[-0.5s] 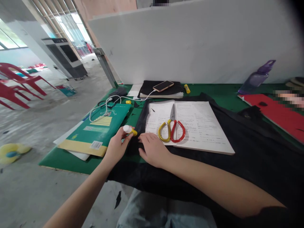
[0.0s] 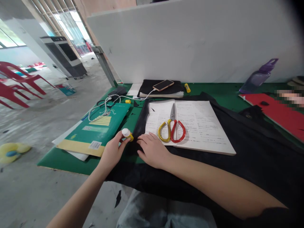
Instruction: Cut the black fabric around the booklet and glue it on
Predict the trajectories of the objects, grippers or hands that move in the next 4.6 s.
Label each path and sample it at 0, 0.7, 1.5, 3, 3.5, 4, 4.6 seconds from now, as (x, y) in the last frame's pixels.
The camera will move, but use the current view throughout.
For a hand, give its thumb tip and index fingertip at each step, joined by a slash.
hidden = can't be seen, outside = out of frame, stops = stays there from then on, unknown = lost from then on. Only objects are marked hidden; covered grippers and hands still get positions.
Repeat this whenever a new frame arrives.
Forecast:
yellow glue stick with white end: (128, 135) (123, 147) (128, 123) (157, 121) (161, 114) (170, 76) (194, 113)
left hand: (129, 138)/(129, 133) (125, 150)/(121, 149) (127, 125)/(125, 126) unknown
right hand: (138, 151)/(137, 143) (138, 152)/(137, 144) (138, 152)/(138, 142) (146, 142)/(141, 135) (146, 138)/(144, 122) (177, 97)/(168, 90) (194, 116)/(192, 110)

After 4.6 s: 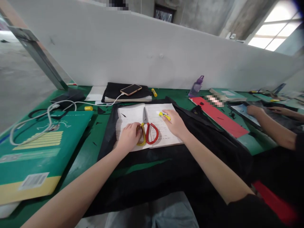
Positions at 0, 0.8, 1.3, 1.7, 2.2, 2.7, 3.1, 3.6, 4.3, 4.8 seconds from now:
yellow glue stick with white end: (164, 115) (171, 113) stops
left hand: (139, 131)/(141, 127) (137, 124)/(134, 121) (138, 123)/(139, 123) (144, 124)/(147, 124) (142, 122)/(148, 125) (141, 121)/(149, 126) (134, 117)/(147, 125) (144, 125)/(147, 124) (145, 129)/(146, 127) (147, 132)/(150, 128)
right hand: (163, 118)/(161, 112) (152, 135)/(152, 134) (149, 134)/(153, 136) (148, 137)/(149, 135) (146, 140)/(153, 146) (147, 141)/(156, 147) (148, 142)/(154, 147) (152, 133)/(150, 135) (149, 134)/(149, 126) (147, 138)/(146, 126)

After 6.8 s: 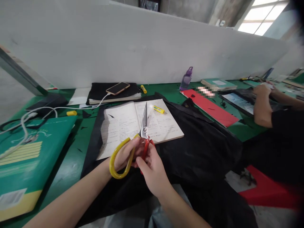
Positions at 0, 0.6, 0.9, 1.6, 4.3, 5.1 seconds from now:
red and yellow handled scissors: (141, 141) (143, 137) (143, 131) (147, 136) (149, 151) (150, 149)
left hand: (138, 137)/(148, 144) (136, 138)/(150, 141) (141, 142)/(150, 136) (145, 153)/(157, 142) (145, 156)/(142, 162) (147, 155)/(139, 162)
right hand: (136, 157)/(140, 141) (144, 150)/(144, 137) (139, 148)/(139, 134) (159, 144)/(152, 141) (164, 170)/(159, 170) (163, 168)/(158, 169)

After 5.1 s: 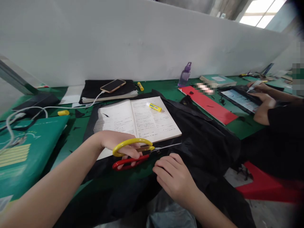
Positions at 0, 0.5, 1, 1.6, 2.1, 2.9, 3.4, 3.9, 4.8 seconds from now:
red and yellow handled scissors: (144, 151) (146, 151) (148, 151) (148, 151) (145, 152) (145, 128) (147, 134) (149, 132) (135, 157)
right hand: (159, 171)/(154, 172) (160, 171)/(155, 172) (159, 171)/(154, 173) (190, 135)/(184, 130) (188, 136)/(183, 130) (164, 152)/(160, 152) (155, 150)/(156, 154) (167, 148)/(166, 152) (165, 171)/(161, 172)

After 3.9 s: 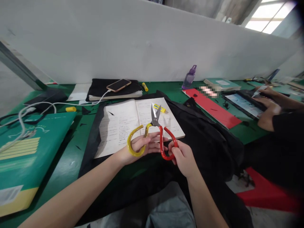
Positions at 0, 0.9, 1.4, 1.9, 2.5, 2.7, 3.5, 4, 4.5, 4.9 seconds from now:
red and yellow handled scissors: (154, 132) (142, 155) (153, 156) (163, 156) (168, 150) (168, 150) (171, 148) stops
left hand: (152, 138)/(164, 136) (137, 159)/(137, 158) unknown
right hand: (172, 149)/(170, 152) (169, 172)/(164, 172) (172, 172)/(168, 173) (172, 172)/(168, 173) (172, 173)/(169, 174) (172, 172)/(168, 174) (172, 172)/(170, 175) (172, 177)/(167, 175) (207, 140)/(201, 138) (207, 141)/(203, 136)

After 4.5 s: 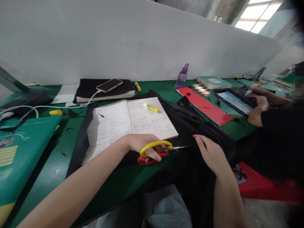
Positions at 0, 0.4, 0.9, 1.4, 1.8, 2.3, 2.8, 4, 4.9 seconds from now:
red and yellow handled scissors: (163, 151) (163, 151) (155, 145) (157, 137) (159, 137) (158, 141) (163, 159) (170, 153) (177, 150)
large black fabric sheet: (188, 151) (187, 152) (187, 151) (191, 147) (191, 147) (191, 147) (190, 155) (191, 152) (194, 152)
left hand: (161, 163)/(160, 158) (160, 162)/(159, 157) (153, 152)/(156, 148) (158, 136)/(155, 143) (155, 133)/(150, 145) (160, 140)/(157, 152) (168, 161)/(163, 168) (177, 154)/(170, 163) (183, 152)/(177, 162)
right hand: (199, 139)/(193, 137) (200, 139)/(196, 134) (201, 139)/(197, 135) (167, 158)/(164, 165) (171, 153)/(174, 162) (190, 146)/(185, 147) (203, 143)/(201, 141) (195, 159)/(191, 161) (213, 143)/(209, 137)

